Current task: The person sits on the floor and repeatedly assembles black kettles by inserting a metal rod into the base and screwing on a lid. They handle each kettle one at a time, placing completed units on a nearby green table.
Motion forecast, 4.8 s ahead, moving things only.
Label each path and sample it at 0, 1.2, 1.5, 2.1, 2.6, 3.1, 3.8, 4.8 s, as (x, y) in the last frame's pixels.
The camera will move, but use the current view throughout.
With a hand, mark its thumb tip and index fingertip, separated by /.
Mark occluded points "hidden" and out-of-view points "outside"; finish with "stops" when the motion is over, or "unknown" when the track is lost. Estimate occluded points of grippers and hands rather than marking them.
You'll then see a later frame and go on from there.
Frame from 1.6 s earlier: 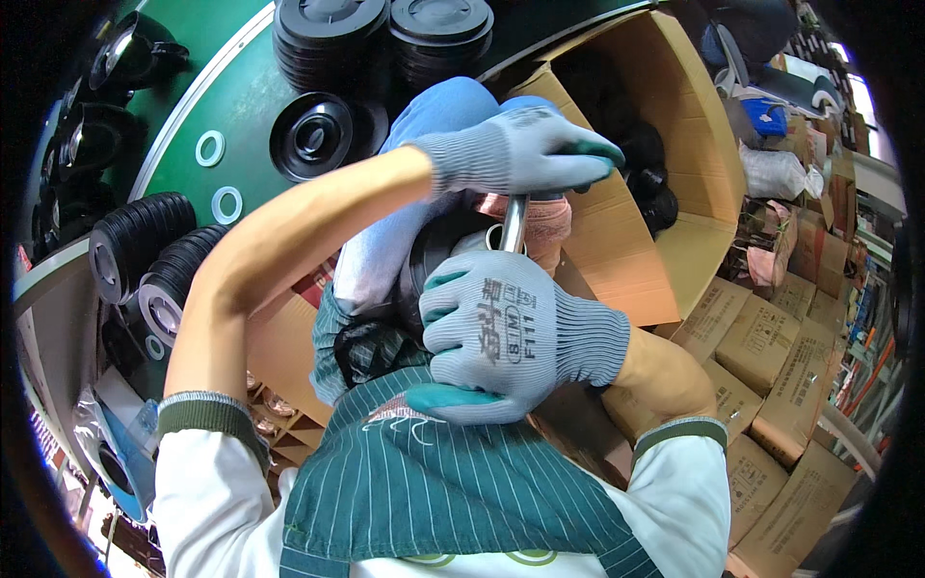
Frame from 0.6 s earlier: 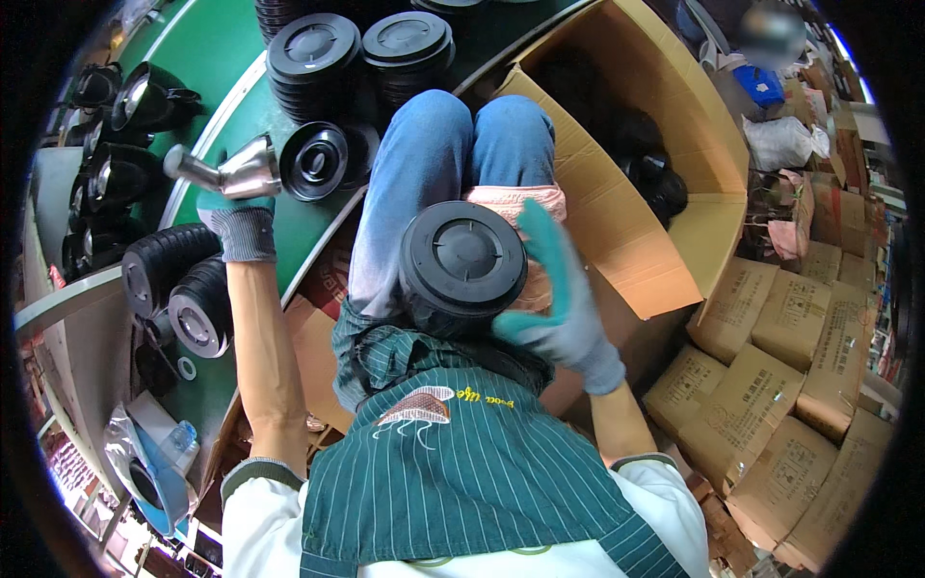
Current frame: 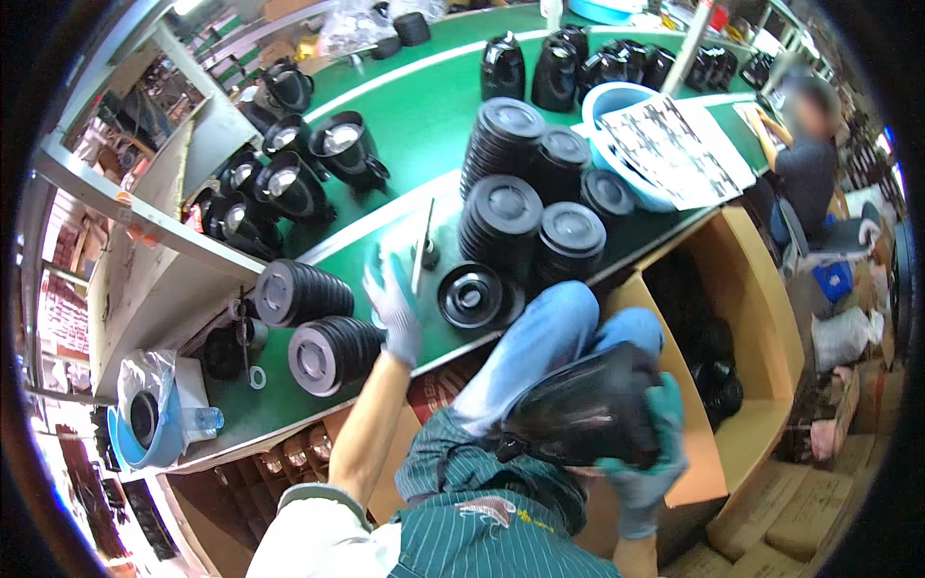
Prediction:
black kettle: (581, 412) (477, 95) stops
black kettle: (348, 150) (351, 138) (339, 147) (501, 389) (439, 421) (438, 391) (494, 411) (503, 416)
round black kettle base lid: (470, 296) (470, 296) (470, 296) (470, 296) (470, 296) (484, 312) (559, 412) (568, 422)
left hand: (378, 264)/(376, 253) (349, 164)/(342, 138) (330, 176)/(329, 154) (392, 410)/(390, 377) (409, 401)/(444, 397) (421, 408)/(448, 393) (465, 414)/(477, 384) (483, 423)/(511, 398)
right hand: (604, 458)/(652, 386) (534, 313)/(499, 307) (462, 337)/(452, 294) (538, 454)/(565, 426) (503, 335)/(515, 322) (501, 343)/(523, 329) (530, 484)/(565, 370) (558, 490)/(574, 398)

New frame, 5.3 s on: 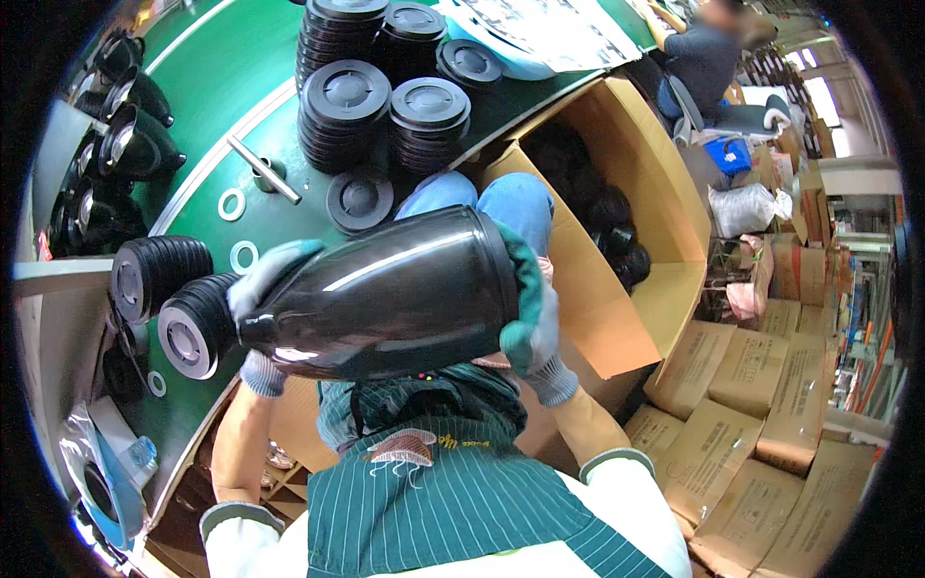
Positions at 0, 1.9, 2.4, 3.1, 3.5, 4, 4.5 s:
metal T-handle wrench: (266, 172) (266, 172) (266, 172) (257, 187) (464, 234) (489, 263) (488, 295)
black kettle: (387, 296) (405, 281) (517, 279) (463, 295) (467, 297) (441, 320) (441, 320)
round black kettle base lid: (504, 282) hidden hidden (467, 284) (473, 283) (445, 310) (445, 310)
left hand: (319, 291)/(316, 251) (332, 267)/(333, 217) (475, 368)/(482, 220) (243, 200)/(262, 162) (423, 288)/(435, 210) (489, 310)/(464, 242) (469, 268)/(477, 230)
right hand: (495, 346)/(488, 230) (505, 285)/(495, 241) (501, 292)/(543, 239) (473, 339)/(463, 228) (572, 256)/(499, 199) (494, 209)/(469, 198) (553, 344)/(536, 363)

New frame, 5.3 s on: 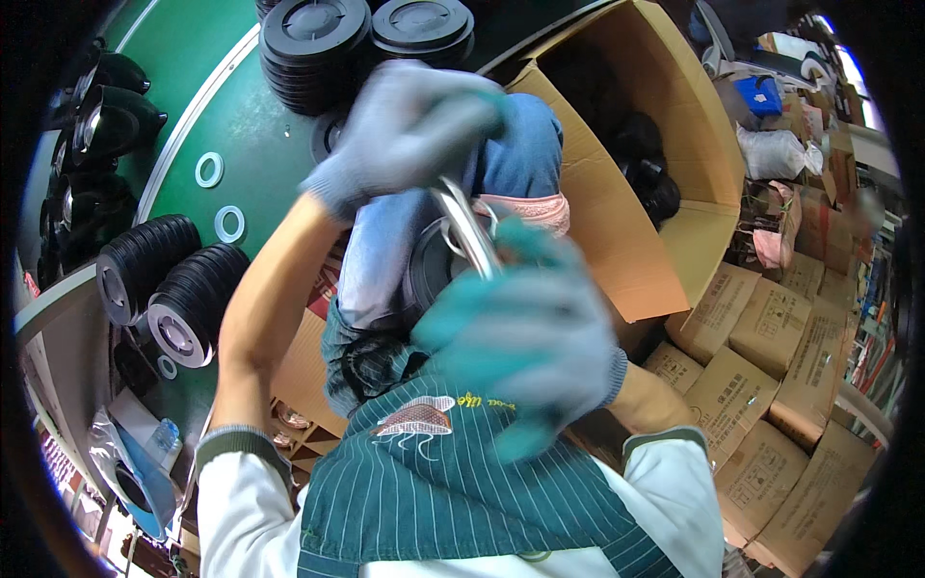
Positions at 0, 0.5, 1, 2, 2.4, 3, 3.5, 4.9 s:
metal T-handle wrench: (467, 231) (223, 189) (230, 174) stops
black kettle: (438, 272) (472, 299) (432, 173) outside stops
black kettle: (114, 75) (114, 75) (114, 75) (108, 83) hidden (236, 151) (389, 252) (349, 296)
round black kettle base lid: (445, 260) (475, 286) hidden hidden hidden hidden hidden hidden
round black kettle base lid: (331, 137) (331, 137) (331, 137) (331, 137) (331, 137) (331, 137) (331, 137) (414, 295)
left hand: (481, 126)/(481, 132) (242, 198)/(243, 203) (337, 339)/(266, 271) unknown
right hand: (478, 431)/(470, 335) (472, 371)/(485, 277) (562, 162)/(480, 127) (401, 243)/(358, 244) (387, 226)/(348, 241) (289, 253)/(242, 195) (453, 352)/(474, 284) (423, 372)/(403, 199)

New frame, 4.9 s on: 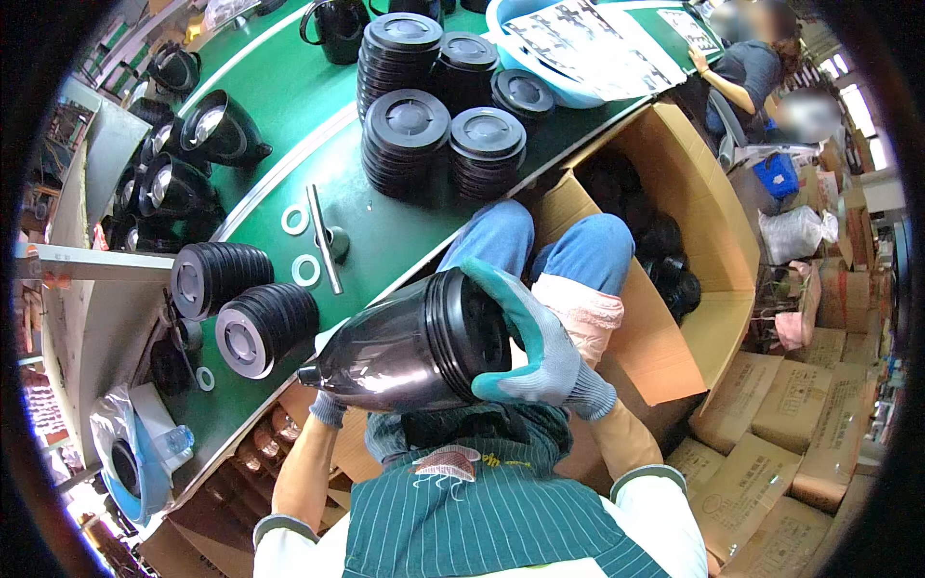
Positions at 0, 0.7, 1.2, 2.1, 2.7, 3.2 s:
black kettle: (405, 350) (484, 345) (495, 320) (490, 320) (507, 335) (578, 349)
round black kettle base lid: (474, 332) (542, 329) hidden hidden hidden (580, 296)
left hand: (374, 344)/(381, 328) (381, 307)/(391, 278) (385, 289)/(407, 260) (390, 280)/(396, 250) (407, 291)/(415, 261) (385, 272)/(374, 243)
right hand: (472, 391)/(474, 266) (549, 346)/(538, 289) (552, 340)/(549, 280) (550, 311)/(556, 261) (576, 316)/(561, 270) (588, 333)/(576, 252)

